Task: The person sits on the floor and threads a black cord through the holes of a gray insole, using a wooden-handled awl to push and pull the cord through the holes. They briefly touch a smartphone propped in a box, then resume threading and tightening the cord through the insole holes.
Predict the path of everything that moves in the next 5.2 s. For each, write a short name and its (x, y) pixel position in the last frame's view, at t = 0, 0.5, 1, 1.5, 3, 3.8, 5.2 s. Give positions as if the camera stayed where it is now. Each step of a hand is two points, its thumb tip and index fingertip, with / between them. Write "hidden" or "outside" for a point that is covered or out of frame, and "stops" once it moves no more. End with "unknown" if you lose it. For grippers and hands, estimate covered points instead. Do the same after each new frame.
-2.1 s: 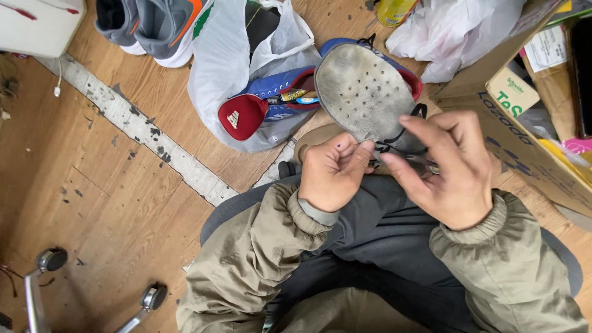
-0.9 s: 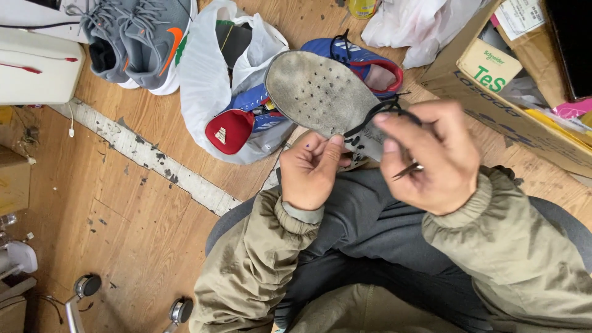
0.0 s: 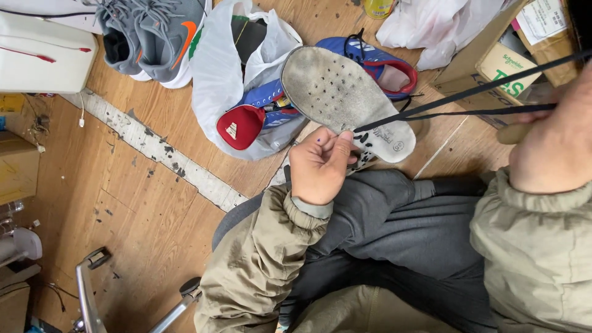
gray perforated insole: (344, 100) (344, 96) (338, 97) (370, 113) (368, 118) (327, 125) (335, 131)
black cord: (444, 102) (373, 140) (379, 127) (389, 130) (362, 150) (385, 127) (359, 160)
wooden-handled awl: (512, 134) (385, 154) (405, 140) (426, 126) (423, 173) (389, 179) hidden
left hand: (348, 137)/(345, 154) (354, 144)/(356, 151) (347, 139)/(346, 148) (356, 147)/(324, 105) (319, 160)/(356, 138) (347, 162)/(346, 154) (361, 171)/(357, 156)
right hand: (575, 87)/(588, 44) (370, 148)/(369, 122) (372, 163)/(383, 115) (391, 136)/(393, 126) (381, 182)/(368, 161) (380, 153)/(370, 142) (362, 148)/(359, 149)

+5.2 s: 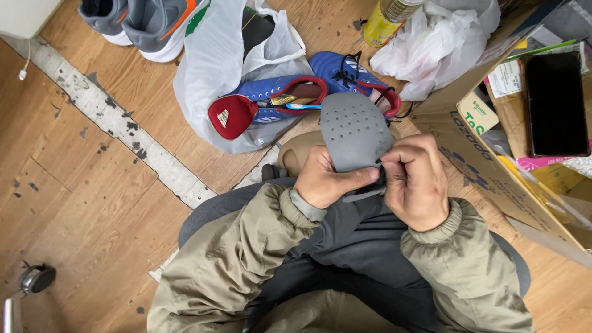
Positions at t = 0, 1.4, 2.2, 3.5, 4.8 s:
gray perforated insole: (355, 134) (336, 128) stops
black cord: (380, 165) (364, 142) stops
left hand: (374, 176)/(372, 162) (361, 153)/(350, 137) (364, 156)/(353, 138) (359, 152)/(350, 137) (362, 152)/(355, 143)

